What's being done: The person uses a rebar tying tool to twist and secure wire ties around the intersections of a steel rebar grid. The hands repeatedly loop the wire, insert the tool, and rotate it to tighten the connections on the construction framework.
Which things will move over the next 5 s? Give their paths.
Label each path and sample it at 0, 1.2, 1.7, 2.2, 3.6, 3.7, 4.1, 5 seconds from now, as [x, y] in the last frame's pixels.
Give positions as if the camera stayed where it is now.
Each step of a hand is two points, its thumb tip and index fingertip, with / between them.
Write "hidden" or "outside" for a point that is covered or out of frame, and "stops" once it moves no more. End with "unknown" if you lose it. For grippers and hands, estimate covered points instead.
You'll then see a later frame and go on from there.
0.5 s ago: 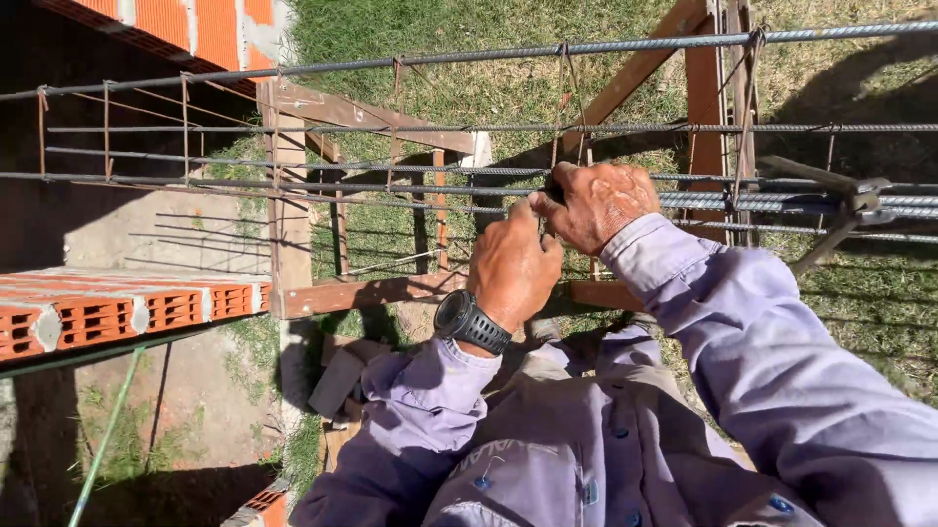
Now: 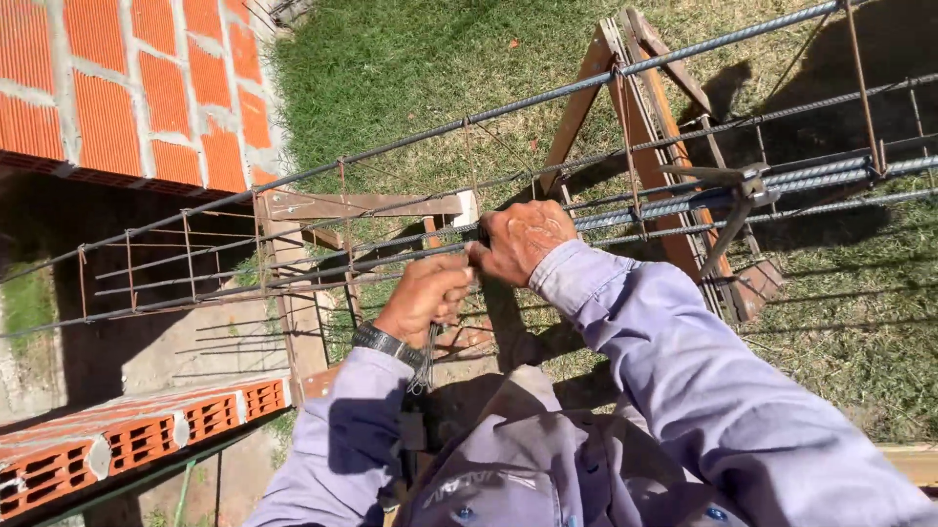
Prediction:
long steel tying pincers: [728, 198] hidden [539, 388] [480, 353] [457, 358] [457, 351] [536, 310] [473, 346]
bundle of thin tie wires: [427, 351] [434, 328] [427, 328] [426, 321] [425, 332] [436, 326] [462, 292] [460, 326]
left hand: [473, 276]/[469, 267] [461, 272]/[480, 263] [454, 270]/[472, 263] [451, 271]/[458, 271] [457, 276]/[452, 279] [459, 274]/[464, 275] [487, 295]/[487, 271] [464, 306]/[472, 323]

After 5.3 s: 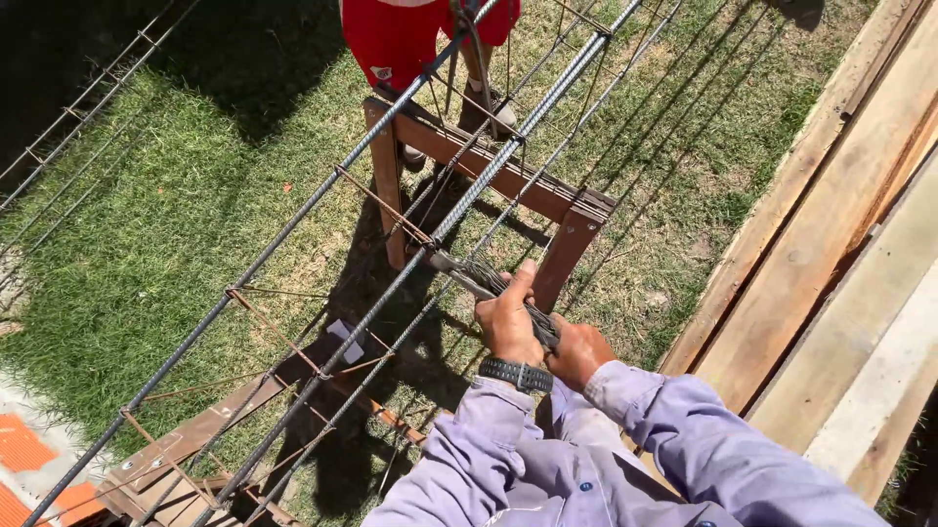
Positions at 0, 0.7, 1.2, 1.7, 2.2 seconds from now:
long steel tying pincers: [498, 300] [509, 316] [499, 319] [496, 330] [508, 329]
bundle of thin tie wires: [506, 293] [507, 325] [480, 307] [509, 362] [483, 299]
left hand: [535, 260]/[524, 281] [511, 286]/[491, 290] [530, 305]/[514, 316] [510, 318]/[508, 304] [509, 308]/[499, 311]
right hand: [548, 356]/[553, 334] [531, 386]/[548, 394] [537, 413]/[542, 402] [523, 423]/[536, 422] [545, 406]/[550, 392]

